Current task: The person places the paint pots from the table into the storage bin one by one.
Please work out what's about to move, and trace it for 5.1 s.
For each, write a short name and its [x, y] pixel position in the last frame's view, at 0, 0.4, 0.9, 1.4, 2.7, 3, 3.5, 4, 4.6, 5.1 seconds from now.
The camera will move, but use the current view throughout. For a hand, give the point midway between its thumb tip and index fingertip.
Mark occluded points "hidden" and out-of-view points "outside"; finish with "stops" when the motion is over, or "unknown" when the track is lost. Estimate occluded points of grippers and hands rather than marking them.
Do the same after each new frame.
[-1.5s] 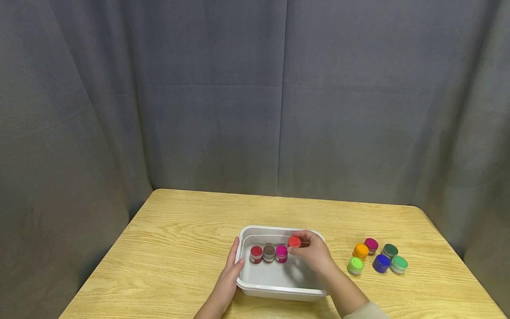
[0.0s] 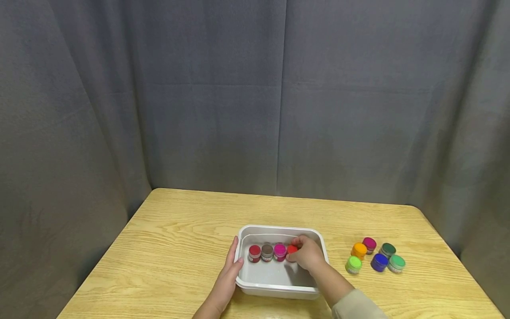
mint green paint pot: [396, 264] [396, 264] [396, 264] [396, 264] [396, 264] [396, 264] [397, 263] [398, 263] [402, 254] [387, 241]
right hand: [289, 246] [291, 241] [301, 229] [334, 221] [388, 243] [389, 247] [388, 251] [388, 251] [394, 242] [378, 230]

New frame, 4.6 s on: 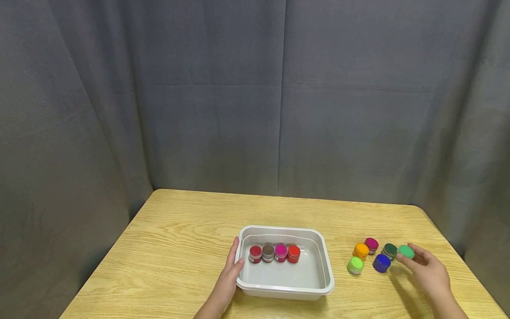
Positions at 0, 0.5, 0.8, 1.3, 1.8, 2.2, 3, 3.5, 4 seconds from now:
mint green paint pot: [405, 254] [389, 241] [372, 236] [341, 233] [312, 235] [292, 241] [266, 255] [259, 261] [256, 262]
right hand: [396, 242] [381, 231] [364, 228] [334, 225] [306, 228] [288, 235] [264, 249] [257, 254] [255, 257]

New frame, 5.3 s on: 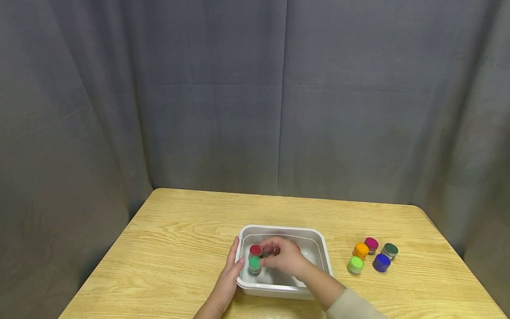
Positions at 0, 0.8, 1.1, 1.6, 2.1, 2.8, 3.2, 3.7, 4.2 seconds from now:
right hand: [261, 249] [293, 234] [310, 231] [333, 236] [346, 245] [348, 254] [348, 254] [349, 254] [349, 248]

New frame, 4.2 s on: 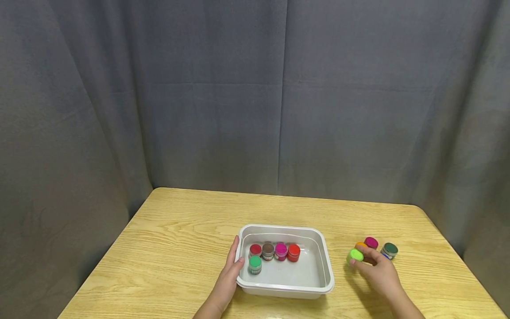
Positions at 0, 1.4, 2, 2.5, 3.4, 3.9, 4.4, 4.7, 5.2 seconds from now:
lime green paint pot: [355, 257] [321, 238] [293, 243] [278, 252] [269, 260] stops
right hand: [348, 248] [316, 231] [289, 237] [276, 246] [266, 254] [266, 255] [266, 257] [266, 254] [277, 245]

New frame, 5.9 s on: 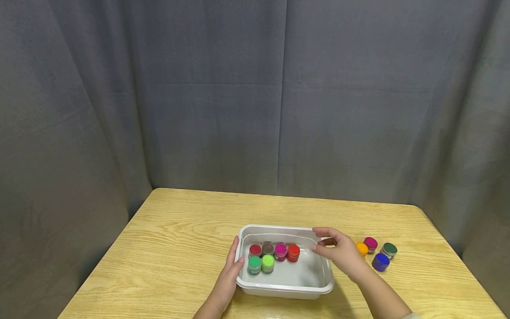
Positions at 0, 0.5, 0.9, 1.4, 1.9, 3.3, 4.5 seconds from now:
blue paint pot: [381, 261] [381, 261] [381, 261] [381, 261] [381, 261] [381, 260] [360, 245]
right hand: [309, 234] [338, 236] [357, 240] [373, 245] [375, 248] [373, 249] [354, 236]

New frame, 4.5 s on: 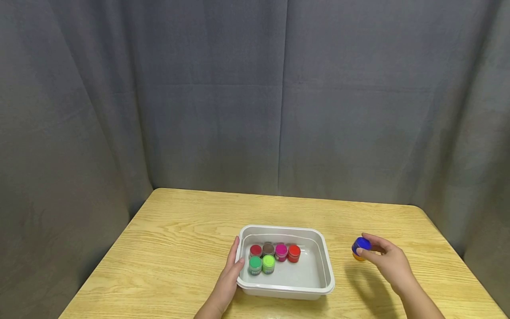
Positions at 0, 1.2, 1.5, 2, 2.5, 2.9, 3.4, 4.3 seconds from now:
blue paint pot: [361, 245] [307, 241] [295, 245] [285, 257] [282, 261] stops
right hand: [354, 237] [303, 234] [291, 238] [282, 251] [279, 255] [279, 257] [279, 255] [303, 235]

